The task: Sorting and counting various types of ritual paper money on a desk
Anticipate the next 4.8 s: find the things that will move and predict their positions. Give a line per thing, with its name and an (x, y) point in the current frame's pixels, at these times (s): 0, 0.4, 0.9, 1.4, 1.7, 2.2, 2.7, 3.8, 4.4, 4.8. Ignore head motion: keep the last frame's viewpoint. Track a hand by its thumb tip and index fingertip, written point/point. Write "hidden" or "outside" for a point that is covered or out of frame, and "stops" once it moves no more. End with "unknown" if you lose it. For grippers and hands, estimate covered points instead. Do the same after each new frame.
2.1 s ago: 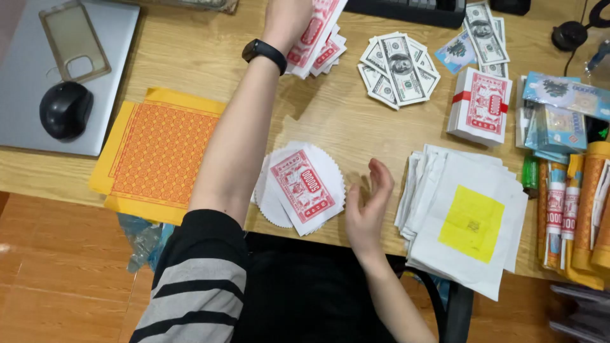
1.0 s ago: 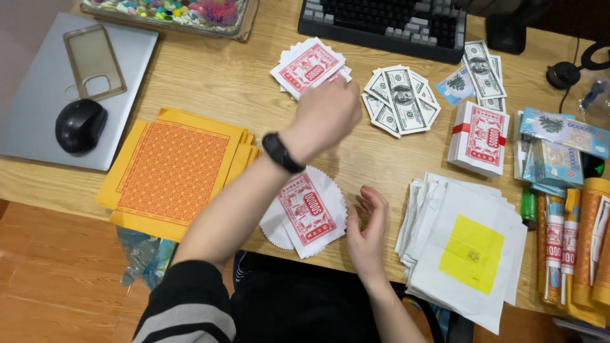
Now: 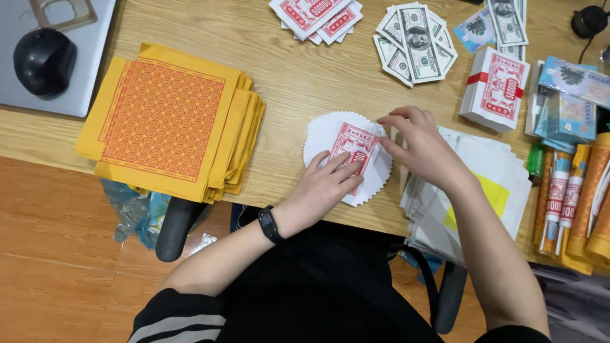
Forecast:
small bunch of red-and-white ritual notes: (351, 154) (353, 154) (353, 154) (355, 154) (355, 153) (344, 153) (342, 123) outside (321, 3) (318, 7)
left hand: (352, 187)/(359, 180) (353, 185)/(353, 182) (351, 183)/(351, 182) (350, 182)/(351, 181) (350, 183)/(351, 180) (332, 171)/(335, 134) (319, 129)/(318, 123) (302, 10)/(306, 7) outside (393, 113)/(390, 116)
right hand: (381, 141)/(380, 122) (354, 144)/(351, 106) (347, 140)/(343, 114) (356, 124)/(334, 113) (345, 125)/(338, 118) (352, 150)/(353, 145) (370, 139)/(388, 81) (341, 79)/(354, 54) (325, 101)/(333, 57) (375, 82)/(364, 70)

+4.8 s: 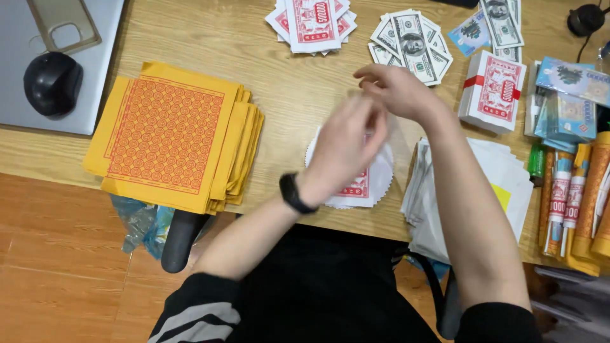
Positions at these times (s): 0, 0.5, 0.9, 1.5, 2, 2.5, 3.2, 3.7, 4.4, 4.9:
small bunch of red-and-white ritual notes: hidden (354, 159) (354, 159) (354, 159) (353, 160) (348, 163) (373, 187) (368, 188) (388, 128) (307, 1)
left hand: (383, 120)/(380, 122) (355, 195)/(357, 199) (359, 194)/(357, 198) (360, 194)/(359, 197) (358, 193)/(360, 196) (359, 196)/(361, 199) (370, 198)/(391, 160) (377, 192)/(396, 176) (356, 140)/(354, 135) outside
right hand: (367, 89)/(356, 78) (360, 138)/(350, 122) (357, 124)/(331, 123) (352, 125)/(327, 126) (339, 132)/(328, 130) (347, 146)/(344, 136) (384, 156)/(360, 138) (399, 144)/(386, 118) (436, 111)/(442, 74) (475, 131)/(475, 112)

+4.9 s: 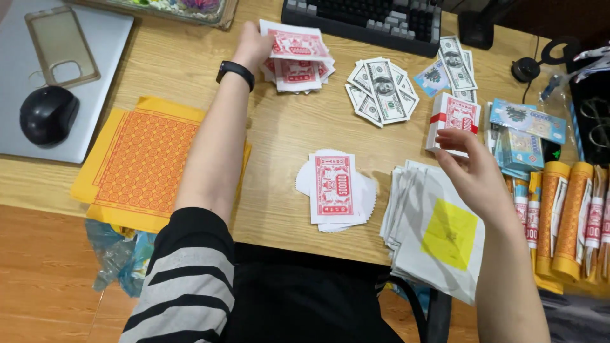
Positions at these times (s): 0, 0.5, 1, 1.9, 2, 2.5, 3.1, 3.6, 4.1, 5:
fanned stack of red-and-white ritual notes: (335, 189) (335, 189) (334, 186) (360, 190) (360, 202) (362, 206) (360, 200) (361, 198) (362, 208) (325, 205)
small bunch of red-and-white ritual notes: (293, 43) (293, 57) stops
small bunch of red-and-white ritual notes: hidden hidden hidden hidden hidden hidden hidden hidden (378, 184) (442, 164)
left hand: (272, 34)/(273, 36) (319, 95)/(317, 93) (336, 205)/(336, 199) (326, 163)/(311, 132) (332, 164)/(327, 140) (329, 165)/(334, 154) (320, 164)/(325, 148) (329, 165)/(333, 152) (350, 216)/(358, 192) (319, 192)/(318, 200)
right hand: (439, 152)/(438, 137) (396, 152)/(396, 132) (346, 176)/(355, 167) (366, 171)/(372, 165) (371, 175)/(376, 165) (373, 179)/(379, 163) (371, 183)/(377, 164) (369, 187)/(374, 168) (366, 186)/(371, 165) (470, 153)/(476, 141)

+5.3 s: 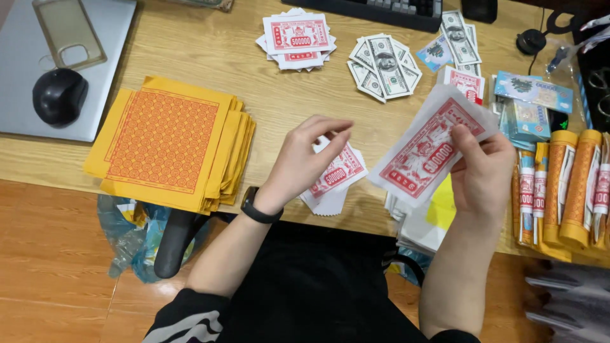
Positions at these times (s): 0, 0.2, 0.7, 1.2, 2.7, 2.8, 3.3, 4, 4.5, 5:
fanned stack of red-and-white ritual notes: (335, 178) (335, 178) (335, 178) (335, 178) (335, 178) (335, 178) (335, 178) (335, 178) (330, 166) (338, 192)
small bunch of red-and-white ritual notes: (432, 146) (414, 173) (399, 174) (364, 99) hidden (301, 13) (296, 23) (303, 29) stops
left hand: (348, 135)/(354, 125) (383, 136)/(392, 125) (377, 129)/(386, 125) (341, 103)/(347, 89) unknown
right hand: (458, 129)/(459, 114) (436, 150)/(437, 139) (420, 152)/(423, 141) (373, 108)/(376, 93) (350, 133)/(360, 109) (350, 133)/(360, 109) (355, 129)/(361, 110) (356, 127)/(360, 109) (371, 169)/(369, 154) (359, 237)/(352, 240)

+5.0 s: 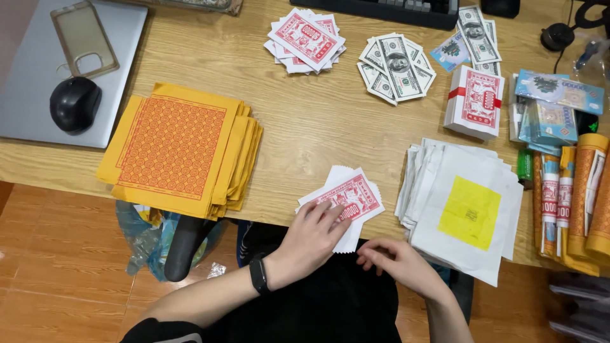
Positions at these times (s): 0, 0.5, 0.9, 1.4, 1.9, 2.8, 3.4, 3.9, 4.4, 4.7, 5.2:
fanned stack of red-and-white ritual notes: (343, 206) (360, 190) (390, 184) (391, 194) (390, 197) (387, 195) (369, 200) (346, 193) (329, 197) stops
small bunch of red-and-white ritual notes: hidden hidden hidden hidden hidden hidden (392, 202) (429, 158) (346, 123) (348, 119) (318, 36)
left hand: (336, 237)/(347, 218) (354, 243)/(370, 221) (359, 166)/(353, 134) (364, 165)/(369, 148) (363, 167)/(368, 148) (364, 164)/(372, 148) (356, 197)/(371, 187) (337, 190)/(335, 180) (336, 135)/(327, 93) (331, 131)/(331, 112) (297, 14)/(305, 15)
right hand: (365, 253)/(357, 255) (365, 193)/(362, 184) (401, 181)/(403, 172) (403, 193)/(406, 179) (399, 194)/(402, 181) (397, 193)/(399, 181) (457, 194)/(401, 169) (439, 155)/(446, 145) (352, 129)/(355, 117) (356, 135)/(360, 116) (357, 132)/(366, 114)

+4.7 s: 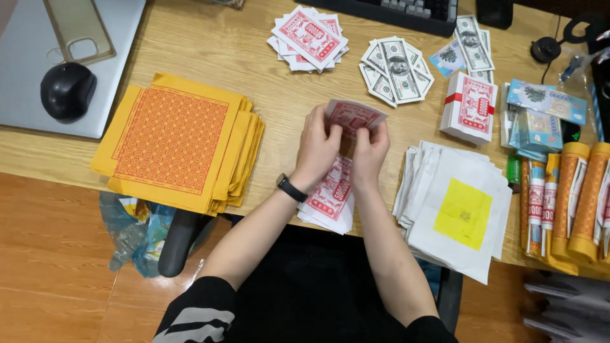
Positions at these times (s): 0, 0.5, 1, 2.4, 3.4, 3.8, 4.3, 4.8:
fanned stack of red-and-white ritual notes: (330, 195) (330, 195) (330, 195) (329, 194) (383, 203) (384, 203) (380, 205) (379, 205)
small bunch of red-and-white ritual notes: (355, 116) (328, 31) (318, 35) (303, 38) stops
left hand: (335, 127)/(336, 109) (308, 8)/(315, 10) (302, 9)/(298, 17) (328, 234)/(337, 222) (376, 188)/(377, 174) (372, 178)/(377, 177) (365, 174)/(372, 172) (363, 176)/(370, 174)
right hand: (358, 133)/(364, 114) (360, 129)/(370, 112) (361, 135)/(372, 117) (357, 245)/(342, 245) (393, 197)/(393, 190) (398, 200)/(400, 183) (395, 201)/(395, 185) (393, 202)/(392, 185)

